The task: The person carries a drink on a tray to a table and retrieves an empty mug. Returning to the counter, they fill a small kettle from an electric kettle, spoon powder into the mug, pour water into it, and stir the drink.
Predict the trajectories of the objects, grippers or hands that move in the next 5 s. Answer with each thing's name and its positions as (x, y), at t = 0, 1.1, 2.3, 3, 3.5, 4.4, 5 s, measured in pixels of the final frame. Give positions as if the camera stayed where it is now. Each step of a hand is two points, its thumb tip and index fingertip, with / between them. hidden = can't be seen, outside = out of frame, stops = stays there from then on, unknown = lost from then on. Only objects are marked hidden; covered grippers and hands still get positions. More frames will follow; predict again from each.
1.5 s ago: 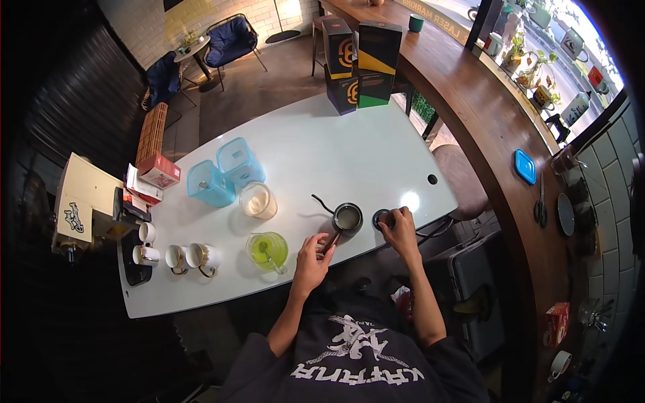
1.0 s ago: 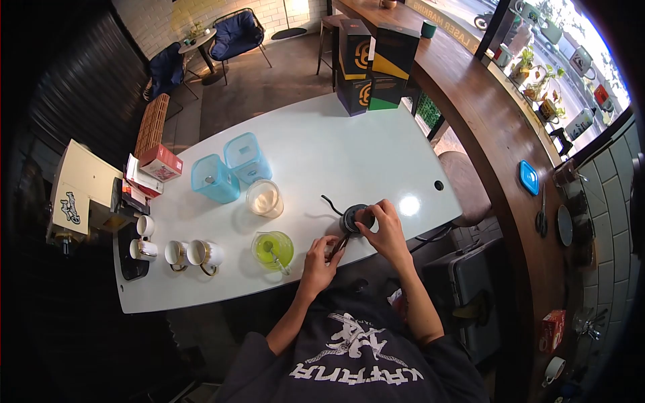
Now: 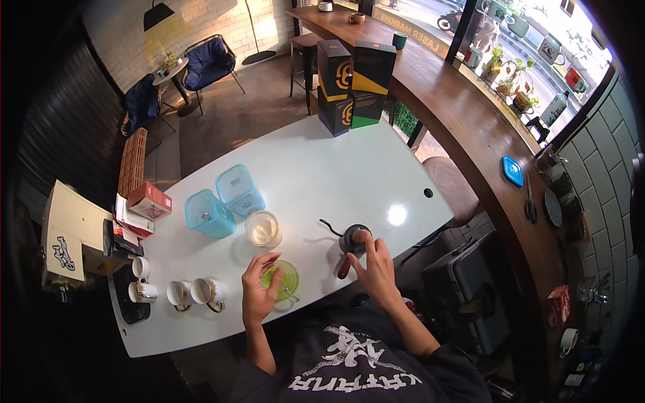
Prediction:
black gooseneck kettle: (354, 241) (357, 237) (353, 233) (332, 233) (327, 230) (335, 225) (335, 225)
black kettle lid with wooden knob: (358, 238) (362, 235) (358, 229) (339, 228) (333, 224) (339, 221) (339, 220)
left hand: (282, 268)/(278, 256) (291, 296)/(275, 256) (296, 288)/(279, 251) (275, 293)/(253, 257) (205, 294)/(179, 283) (213, 278)/(199, 264) (215, 272)/(205, 264)
right hand: (350, 257)/(364, 232) (357, 260)/(368, 229) (355, 255)/(365, 223) (341, 250)/(343, 220) (337, 245)/(335, 216) (343, 246)/(342, 214) (341, 249)/(344, 215)

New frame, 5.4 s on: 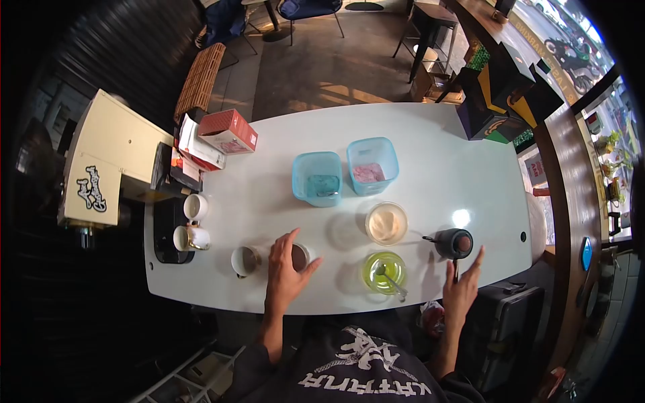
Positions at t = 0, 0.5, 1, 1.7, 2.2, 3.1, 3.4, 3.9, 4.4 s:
translucent blue plastic container: (317, 178) (317, 178) (323, 177) (321, 199) (321, 196) (327, 185) stops
long metal spoon: (329, 194) (329, 194) (329, 198) (329, 203) (343, 225) (417, 269) (409, 260) (392, 254) (388, 249)
left hand: (319, 259)/(298, 229) (278, 242)/(262, 186) (320, 207)/(312, 145) (314, 220)/(310, 173) (316, 219)/(313, 170) (325, 213)/(323, 155) (303, 232)/(287, 159) (310, 289)/(294, 246) (314, 272)/(296, 246)
right hand: (453, 263)/(487, 247) (341, 223)/(358, 204) (333, 190)/(343, 193) (333, 222)/(336, 210) (358, 247)/(354, 238) (444, 297)/(435, 289) (422, 275)/(418, 272) (394, 262)/(398, 265) (388, 257)/(391, 258)

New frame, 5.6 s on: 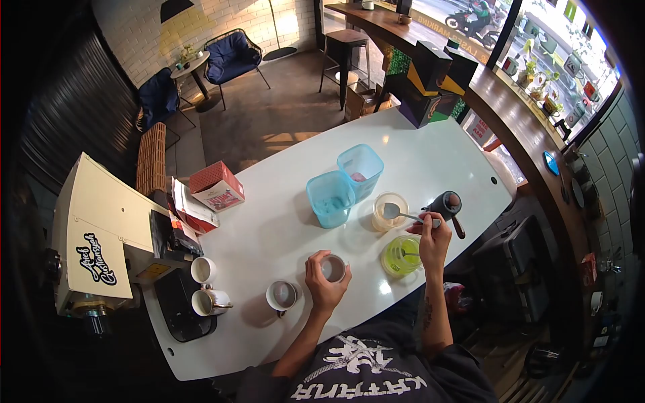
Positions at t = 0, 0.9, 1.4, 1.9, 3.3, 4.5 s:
white mug with gold handle: (332, 268) (337, 264) (342, 261) (347, 254) (345, 263) (347, 255)
long metal spoon: (410, 217) (421, 204) (422, 197) (418, 198) (394, 204) (421, 218)
left hand: (347, 266)/(328, 253) (352, 264)/(337, 250) (356, 261)/(342, 246) (366, 258)/(345, 236) (362, 269)/(342, 245) (365, 264)/(345, 240)
right hand: (428, 215)/(420, 217) (440, 213)/(428, 215) (440, 212)/(428, 215) (462, 214)/(447, 218) (448, 219)/(436, 224) (456, 217)/(459, 206)

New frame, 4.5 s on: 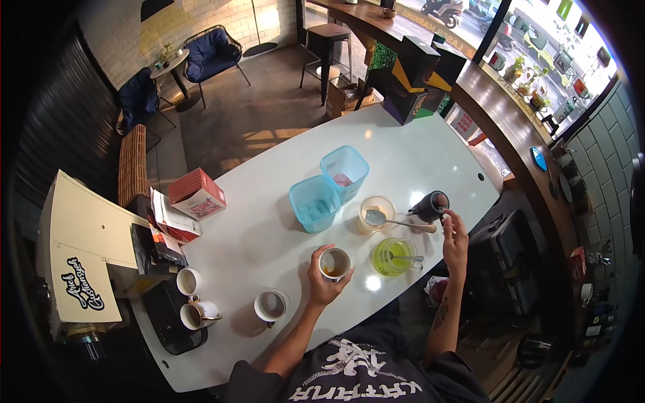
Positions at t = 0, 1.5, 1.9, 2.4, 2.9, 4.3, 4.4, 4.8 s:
black gooseneck kettle: (431, 207) (468, 234) (476, 240) (424, 241) (390, 232) stops
black kettle lid with wooden knob: (439, 201) (478, 227) (492, 234) (439, 231) (396, 225) (391, 230) stops
white mug with gold handle: (335, 263) (340, 264) (340, 267) (345, 276) (329, 280) (326, 276) stops
left hand: (353, 271)/(331, 247) (359, 271)/(338, 250) (358, 278)/(342, 252) (366, 295)/(353, 256) (352, 297)/(336, 257) (347, 288)/(331, 255) (347, 288)/(331, 256) unknown
right hand: (445, 219)/(448, 207) (473, 256)/(487, 223) (485, 270)/(504, 230) (450, 274)/(453, 224) (416, 265)/(403, 220) (411, 266)/(398, 222) stops

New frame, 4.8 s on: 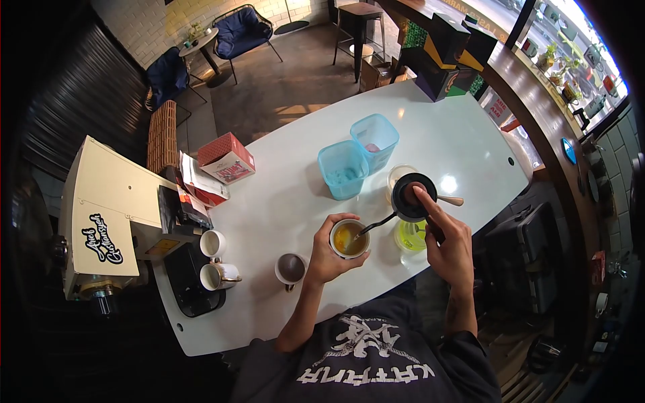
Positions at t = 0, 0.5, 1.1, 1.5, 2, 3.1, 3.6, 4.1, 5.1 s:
black gooseneck kettle: (413, 198) (413, 196) (410, 196) (404, 200) stops
black kettle lid with wooden knob: (415, 194) (415, 193) (412, 193) (405, 197) stops
right hand: (434, 234)/(421, 188) (432, 232)/(421, 186) (427, 230)/(417, 187) (421, 233)/(409, 190) (416, 233)/(406, 189) (419, 236)/(410, 190) (418, 236)/(408, 191) (415, 237)/(404, 193) (414, 234)/(402, 192)

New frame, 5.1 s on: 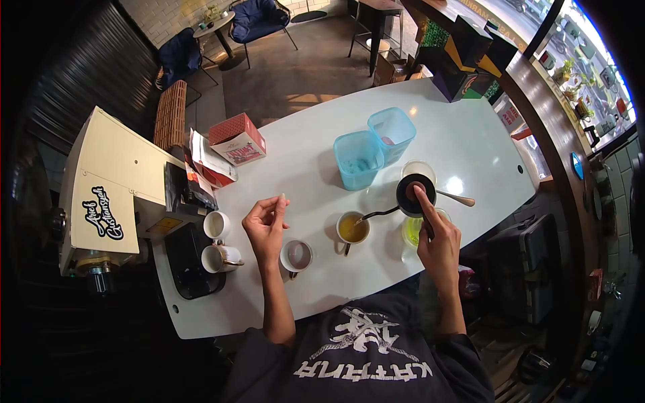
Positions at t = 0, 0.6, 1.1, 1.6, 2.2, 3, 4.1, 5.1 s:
black gooseneck kettle: (415, 196) (417, 196) (417, 197) (416, 197) (410, 200) (407, 198) (305, 203) (295, 211)
black kettle lid with wooden knob: (416, 193) (418, 193) (418, 194) (418, 193) (419, 192) (417, 190) (305, 195) (294, 205)
white mug with gold handle: (353, 228) (353, 228) (353, 228) (353, 228) (353, 227) (323, 229) (249, 269) (261, 273)
left hand: (280, 198)/(280, 198) (297, 204)/(301, 200) (311, 212)/(312, 203) (358, 248)/(341, 203) (370, 241)/(341, 204) (346, 242)/(320, 205) (270, 273)/(239, 251) (278, 278)/(251, 258)
right hand: (426, 230)/(419, 186) (428, 229)/(423, 186) (428, 231)/(425, 186) (426, 230)/(425, 186) (424, 227)/(429, 186) (420, 225)/(426, 184) (325, 219)/(308, 187) (310, 228)/(296, 199)

